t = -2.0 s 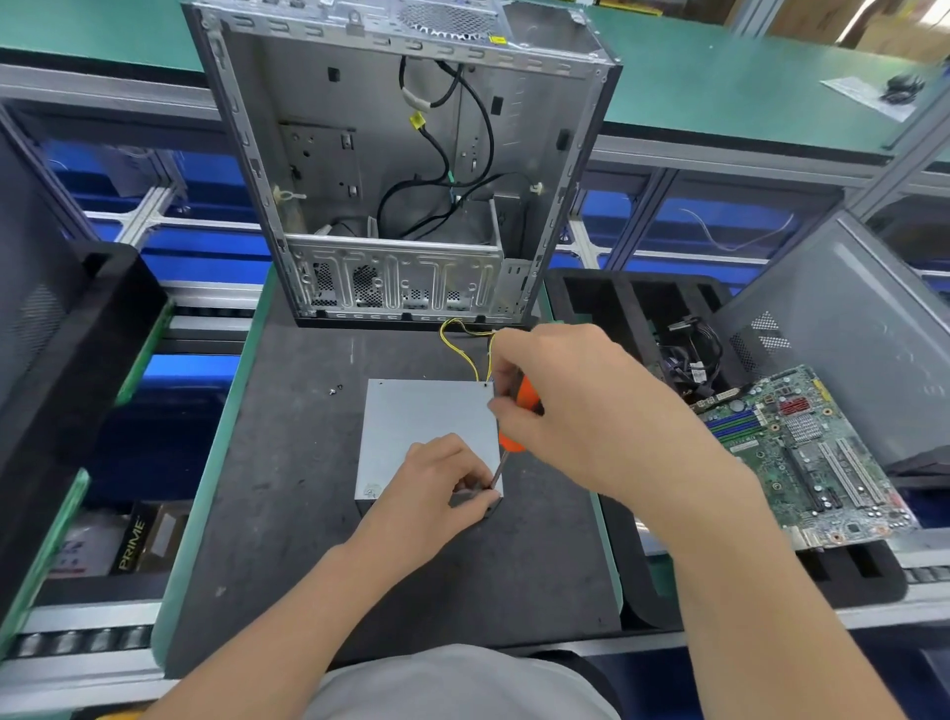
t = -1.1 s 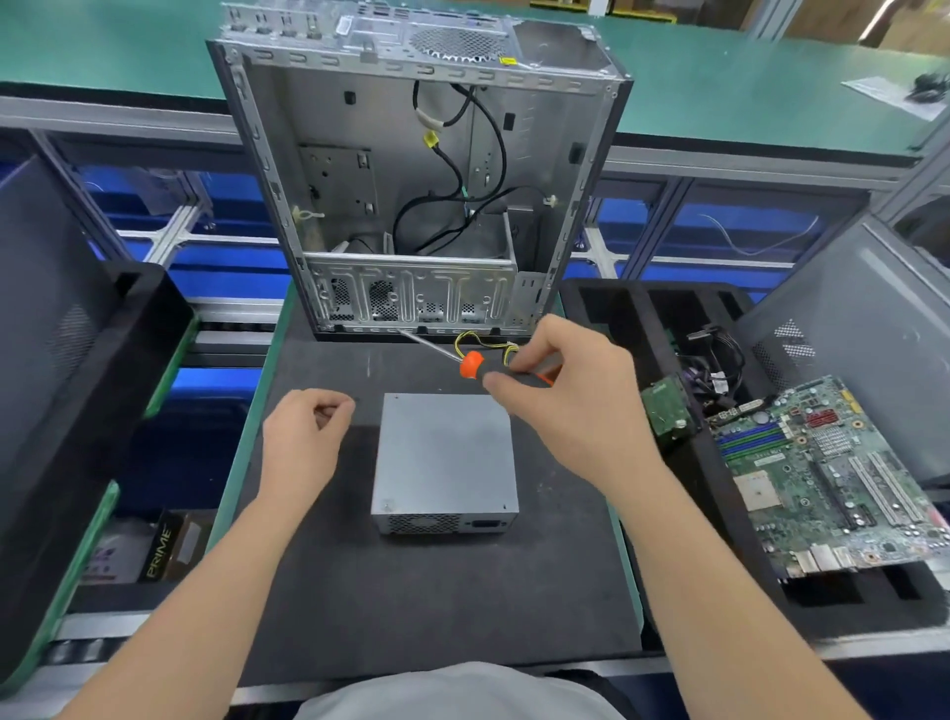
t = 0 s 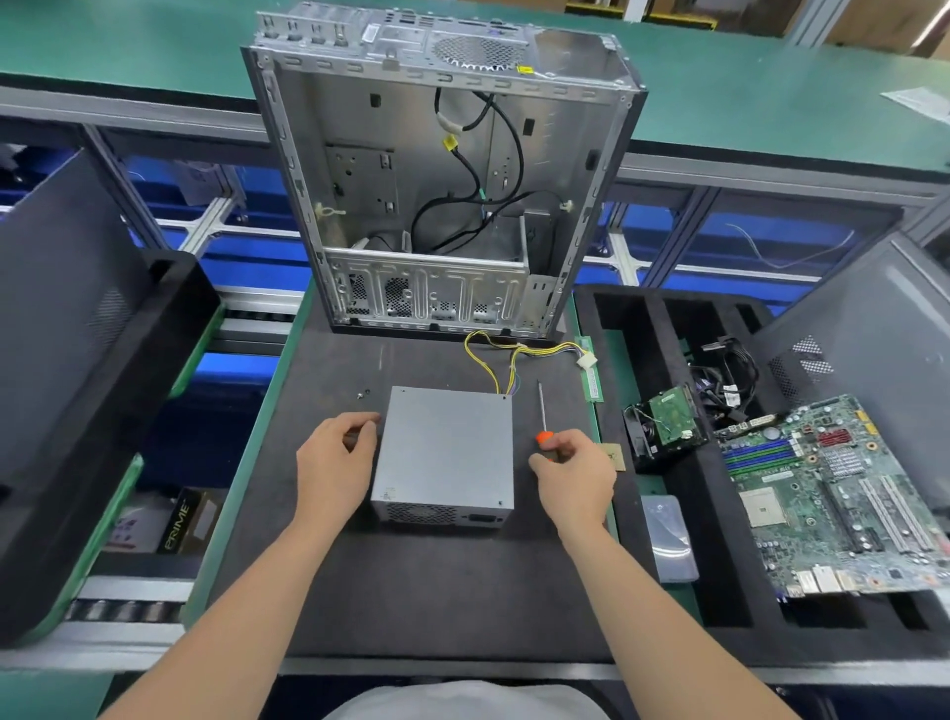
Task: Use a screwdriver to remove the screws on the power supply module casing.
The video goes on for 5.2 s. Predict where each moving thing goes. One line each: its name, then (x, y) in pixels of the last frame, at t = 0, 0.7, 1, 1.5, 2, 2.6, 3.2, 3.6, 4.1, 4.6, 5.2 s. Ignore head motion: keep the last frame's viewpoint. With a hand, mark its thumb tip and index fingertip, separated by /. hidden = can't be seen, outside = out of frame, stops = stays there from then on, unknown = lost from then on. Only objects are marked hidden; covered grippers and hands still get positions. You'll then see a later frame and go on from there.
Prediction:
orange and black screwdriver: (546, 439) (556, 489) stops
power supply unit with circuit board: (445, 457) (461, 463) (470, 461) (475, 430) (451, 420) (452, 425) (451, 426) (451, 421) (455, 441) (437, 438) (454, 421)
gray metal power supply cover: (445, 447) (459, 452) (468, 451) (474, 427) (450, 401) (450, 409) (449, 410) (451, 421) (458, 438) (439, 426) (455, 421)
left hand: (364, 425)/(379, 418) (394, 482)/(400, 476) (386, 485)/(400, 474) (368, 417)/(367, 406) (398, 381)/(387, 367) (396, 407)/(374, 379) (431, 424)/(377, 382) (446, 398)/(378, 356) (441, 421)/(389, 399) (434, 453)/(388, 420) (415, 364)/(427, 387)
right hand: (535, 459)/(539, 447) (449, 375)/(453, 377) (420, 393)/(419, 390) (452, 339)/(475, 371) (509, 365)/(517, 400) (505, 383)/(533, 426) (491, 428)/(489, 377) (475, 406)/(476, 367) (486, 367)/(495, 403) (477, 413)/(473, 388) (476, 354)/(485, 352)

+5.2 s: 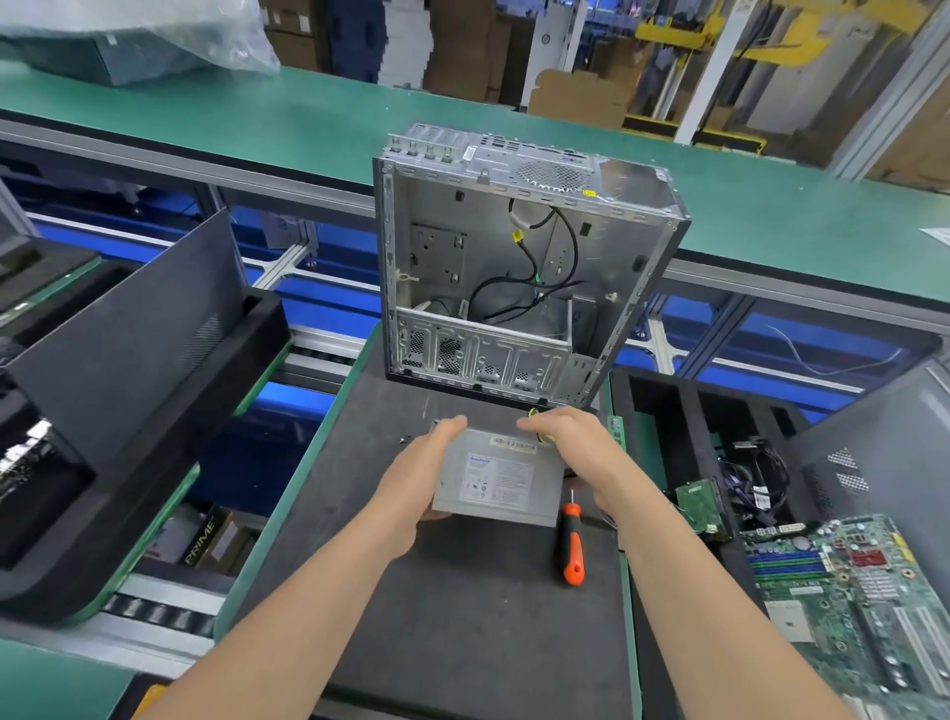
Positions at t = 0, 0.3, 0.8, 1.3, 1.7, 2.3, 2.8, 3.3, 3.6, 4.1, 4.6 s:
power supply unit with circuit board: (499, 475) (494, 470) (480, 464) (483, 463) (482, 462) (484, 461) (507, 483) (506, 514) (496, 513) (474, 525) (474, 523)
gray metal power supply cover: (499, 475) (495, 463) (480, 444) (484, 443) (484, 442) (485, 444) (508, 477) (506, 496) (496, 504) (476, 513) (477, 509)
left hand: (464, 420)/(470, 442) (452, 438)/(456, 469) (440, 427)/(432, 469) (431, 428)/(444, 451) (429, 426)/(449, 448) (430, 429)/(454, 457) (462, 471)/(459, 452) (454, 452)/(461, 462) (432, 469)/(434, 497) (434, 482)/(447, 458) (448, 470)/(457, 443)
right hand: (518, 419)/(524, 418) (517, 431)/(527, 412) (503, 411)/(527, 403) (528, 431)/(523, 453) (530, 424)/(529, 465) (530, 428)/(538, 482) (566, 423)/(575, 475) (579, 489)/(566, 510) (557, 481)/(546, 489) (543, 475)/(532, 476) (546, 480)/(543, 477)

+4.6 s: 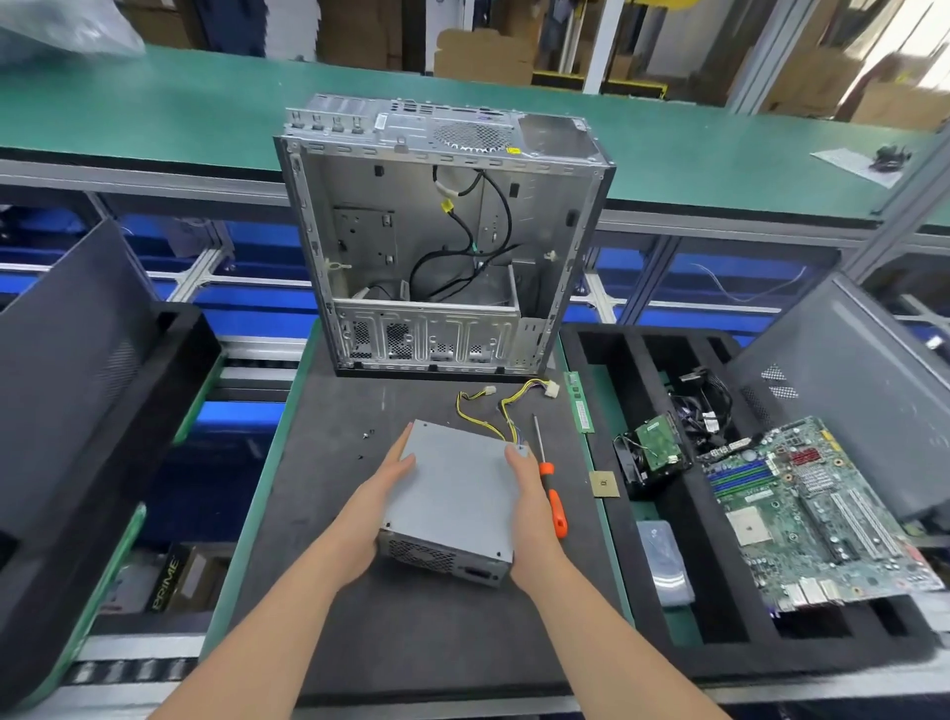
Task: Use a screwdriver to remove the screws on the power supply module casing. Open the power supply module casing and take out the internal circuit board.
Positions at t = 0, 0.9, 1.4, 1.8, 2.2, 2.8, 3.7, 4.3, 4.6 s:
power supply unit with circuit board: (453, 502) (475, 528) stops
gray metal power supply cover: (454, 488) (479, 486) (476, 445) (448, 419) (398, 406) (359, 393) (348, 392) (359, 410) (361, 415)
left hand: (418, 456)/(422, 427) (428, 442)/(444, 438) (419, 401)/(445, 406) (362, 372)/(358, 334) (310, 349)/(344, 345) (298, 391)/(318, 352) (295, 390)/(310, 336) (308, 412)/(312, 351) (307, 422)/(310, 359)
right hand: (517, 446)/(513, 444) (521, 443)/(512, 440) (514, 390)/(523, 378) (526, 331)/(471, 361) (442, 375)/(436, 302) (395, 388)/(404, 342) (350, 463)/(359, 456) (338, 512)/(362, 455) (331, 520)/(355, 472)

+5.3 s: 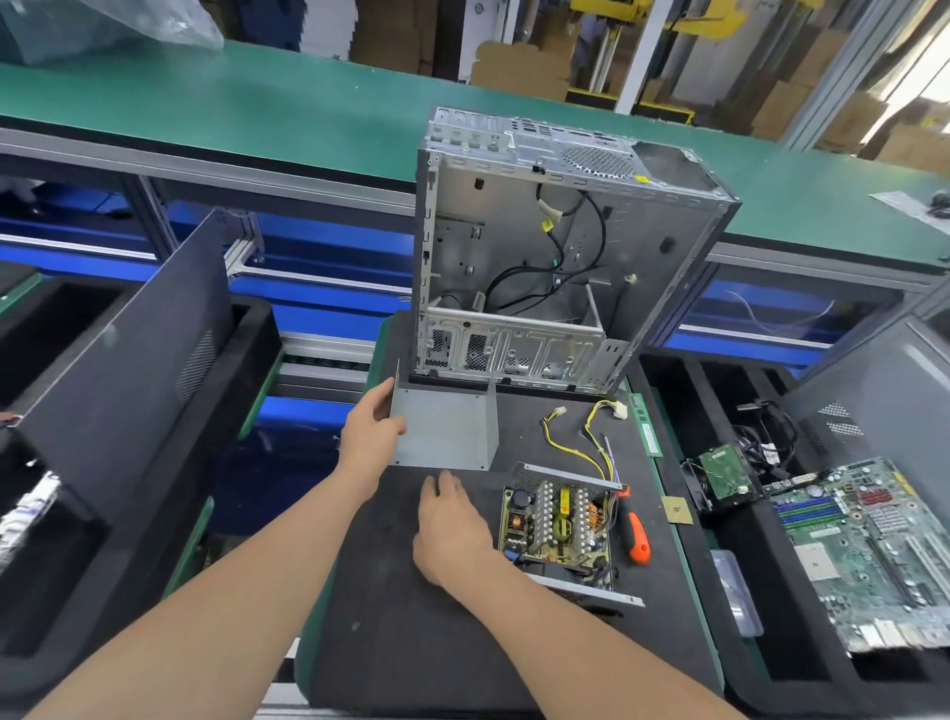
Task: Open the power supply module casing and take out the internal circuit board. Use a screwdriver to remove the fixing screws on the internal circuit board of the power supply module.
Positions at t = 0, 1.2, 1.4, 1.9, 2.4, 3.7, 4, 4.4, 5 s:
orange and black screwdriver: (628, 509) (628, 509) (630, 508) (626, 500) (665, 460) (656, 480) (628, 494) (620, 496) (618, 494)
power supply unit with circuit board: (561, 534) (558, 542) (555, 541) (557, 539) (590, 531) (604, 537) stops
left hand: (396, 430)/(393, 380) (551, 469)/(570, 455) (574, 478)/(584, 477) (576, 473)/(572, 484) (568, 471)/(570, 479) (579, 556)/(573, 523) (567, 577)/(568, 527) stops
right hand: (423, 536)/(438, 481) (617, 462)/(604, 458) (643, 520)/(652, 505) (631, 539)/(637, 526) (694, 494)/(704, 494) (651, 484)/(669, 460) (622, 497)/(639, 473) (614, 502)/(627, 482) (611, 501)/(623, 479)

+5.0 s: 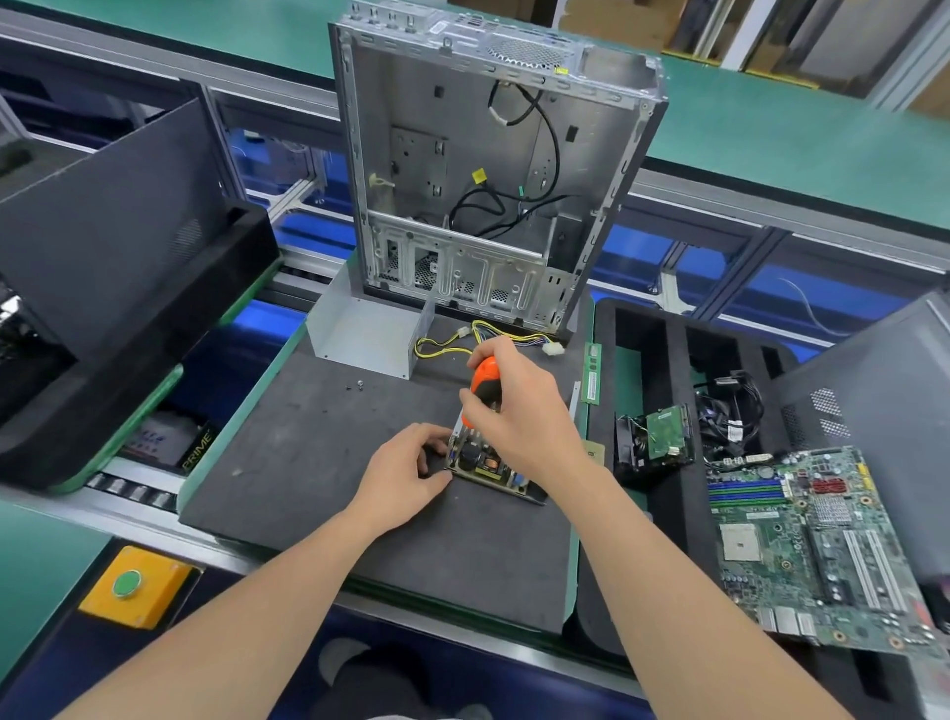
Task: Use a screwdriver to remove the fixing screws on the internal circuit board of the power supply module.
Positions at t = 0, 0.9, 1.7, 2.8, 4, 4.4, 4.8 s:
orange and black screwdriver: (481, 395) (490, 390) (618, 348) (583, 308) (544, 290) (547, 290) (524, 295)
power supply unit with circuit board: (491, 459) (491, 459) (509, 421) (494, 430) (488, 447) (488, 432) (487, 432)
left hand: (449, 476)/(457, 438) (456, 470)/(454, 441) (575, 466)/(561, 442) (457, 390)/(450, 381) (432, 420)/(445, 400) (432, 392)/(462, 396) (430, 392)/(457, 400)
right hand: (463, 395)/(473, 372) (468, 390)/(478, 364) (586, 340)/(609, 318) (561, 292)/(593, 267) (530, 280)/(562, 252) (532, 269)/(567, 240) (509, 275)/(538, 240)

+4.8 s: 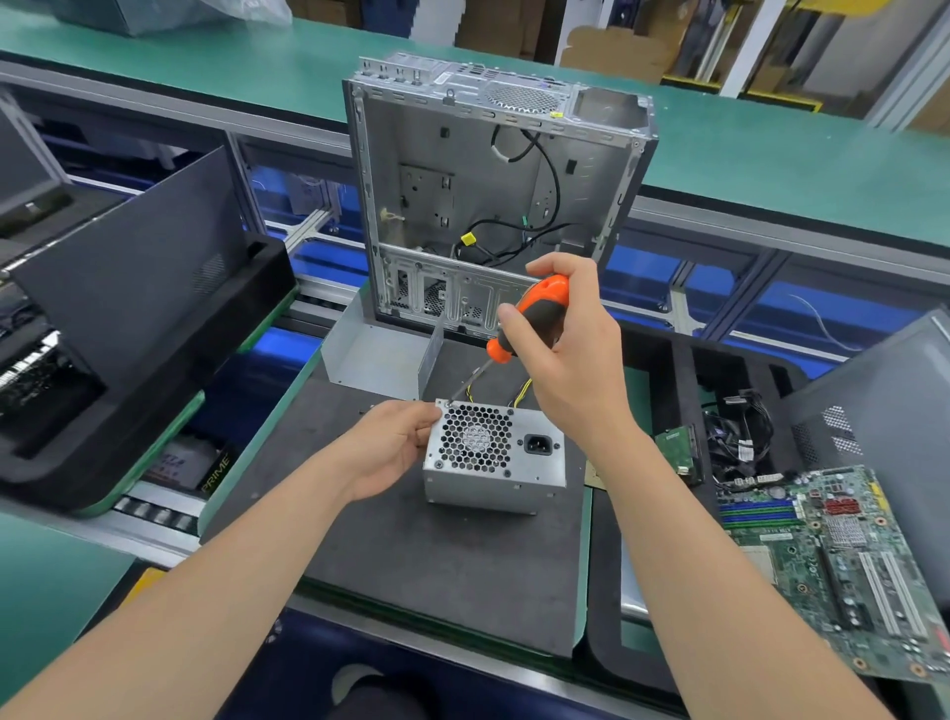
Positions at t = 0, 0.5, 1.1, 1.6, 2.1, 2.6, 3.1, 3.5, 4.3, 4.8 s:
orange and black screwdriver: (520, 328) (500, 323) (433, 310) (441, 295) (467, 267) (429, 296) (455, 322) (445, 308) stops
right hand: (508, 307)/(534, 275) (484, 313)/(500, 272) (414, 296)/(403, 256) (383, 289)/(430, 315) (431, 222)/(455, 262) (396, 264)/(426, 258) (455, 253)/(480, 264) (438, 300)/(436, 294) (442, 298)/(424, 286) (430, 282)/(437, 282)

